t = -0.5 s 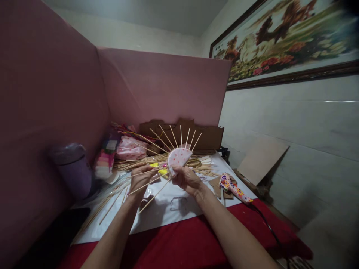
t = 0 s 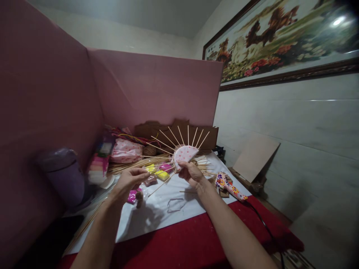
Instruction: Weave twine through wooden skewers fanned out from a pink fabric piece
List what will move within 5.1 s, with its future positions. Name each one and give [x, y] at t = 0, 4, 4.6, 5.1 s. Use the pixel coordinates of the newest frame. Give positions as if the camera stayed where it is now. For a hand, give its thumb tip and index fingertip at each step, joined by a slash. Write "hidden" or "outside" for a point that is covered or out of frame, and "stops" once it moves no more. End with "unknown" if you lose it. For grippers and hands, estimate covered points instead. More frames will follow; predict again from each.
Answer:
pink fabric piece with fanned skewers: [184, 155] [167, 166] stops
left hand: [151, 174]/[150, 175] [146, 168]/[144, 172] [146, 168]/[143, 174] unknown
right hand: [178, 162]/[179, 163] [164, 176]/[162, 174] stops

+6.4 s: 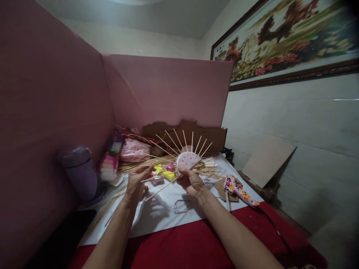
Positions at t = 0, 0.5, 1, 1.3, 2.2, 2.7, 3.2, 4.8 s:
pink fabric piece with fanned skewers: [187, 161] [186, 161] [185, 162] [183, 163] [177, 167] [183, 161] [188, 159] [184, 163]
thin tan twine: [153, 170] [155, 170] [163, 174] [164, 175] [165, 174] [157, 169] [149, 163] hidden
left hand: [154, 166]/[154, 168] [155, 168]/[155, 167] [163, 172]/[166, 170] [164, 174]/[166, 174] [166, 173]/[168, 175] [159, 168]/[153, 173] [150, 167]/[149, 169] unknown
right hand: [178, 169]/[182, 168] [177, 169]/[179, 168] [177, 170]/[177, 168] [176, 172]/[176, 169] [174, 176]/[171, 174] [180, 173]/[180, 169] [185, 162]/[181, 162] [186, 165]/[181, 164]

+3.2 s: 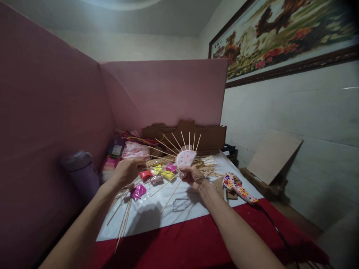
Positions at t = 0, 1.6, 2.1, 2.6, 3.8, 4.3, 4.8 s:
pink fabric piece with fanned skewers: [185, 159] [181, 163] [181, 162] [182, 163] [173, 168] [181, 161] [191, 157]
thin tan twine: [146, 164] hidden [153, 163] [142, 155] hidden hidden [182, 187]
right hand: [182, 162]/[178, 162] [183, 165]/[179, 164] [178, 175]/[179, 171] [187, 163]/[182, 162] [173, 181]/[169, 174] [176, 167]/[177, 166] [182, 163]/[186, 162]

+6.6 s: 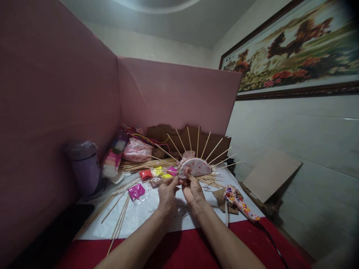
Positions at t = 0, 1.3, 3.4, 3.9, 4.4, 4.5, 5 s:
pink fabric piece with fanned skewers: [195, 167] [162, 164] [177, 98] [167, 171] [152, 178] [153, 180] [151, 182]
thin tan twine: [181, 203] [174, 202] hidden [173, 205] [170, 185] [170, 185] [176, 191]
left hand: [179, 176]/[178, 177] [160, 159]/[159, 156] [182, 105]/[179, 101] [166, 162]/[168, 161] [154, 170]/[158, 169] [155, 170]/[160, 170] [157, 177]/[158, 174]
right hand: [184, 168]/[187, 170] [172, 180]/[174, 176] [196, 156]/[196, 158] [172, 179]/[170, 183] [169, 182]/[171, 192] [170, 182]/[172, 193] [174, 181]/[177, 190]

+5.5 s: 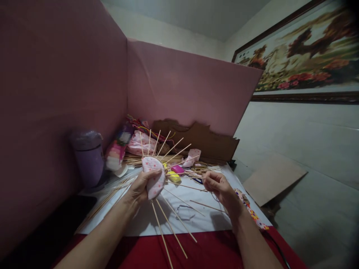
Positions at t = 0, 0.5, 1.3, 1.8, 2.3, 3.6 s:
pink fabric piece with fanned skewers: [154, 176] [151, 174] [157, 176] [158, 176] [146, 169] [155, 174]
thin tan twine: [199, 176] [194, 187] [174, 200] [171, 201] [183, 194] [174, 196]
left hand: [162, 172]/[161, 170] [159, 170]/[157, 168] [159, 168]/[163, 165] [161, 169]/[166, 167] [153, 165]/[151, 163] [159, 167]/[160, 165]
right hand: [205, 178]/[206, 185] [201, 190]/[199, 190] [178, 211]/[178, 215] [175, 213]/[176, 218] [187, 193]/[188, 198] [178, 203]/[180, 211]

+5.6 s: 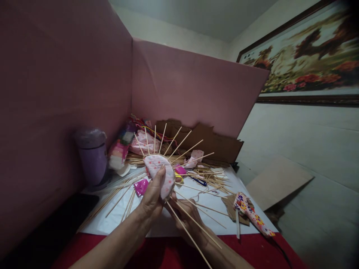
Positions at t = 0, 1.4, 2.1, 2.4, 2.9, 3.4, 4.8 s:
pink fabric piece with fanned skewers: [161, 173] [148, 167] [158, 167] [160, 171] [152, 168] [148, 164] [172, 175]
thin tan twine: [178, 198] [169, 215] [205, 210] [189, 185] [194, 182] [190, 192] [191, 184]
left hand: [166, 167]/[172, 173] [161, 166]/[160, 166] [164, 164]/[170, 167] [166, 169]/[173, 174] [162, 167]/[163, 168] [158, 164]/[159, 164] [179, 176]/[183, 180]
right hand: [170, 209]/[168, 216] [179, 239]/[174, 246] [173, 213]/[173, 217] [193, 183]/[190, 186] [197, 185]/[197, 189] [195, 195]/[195, 197] [191, 185]/[190, 187]

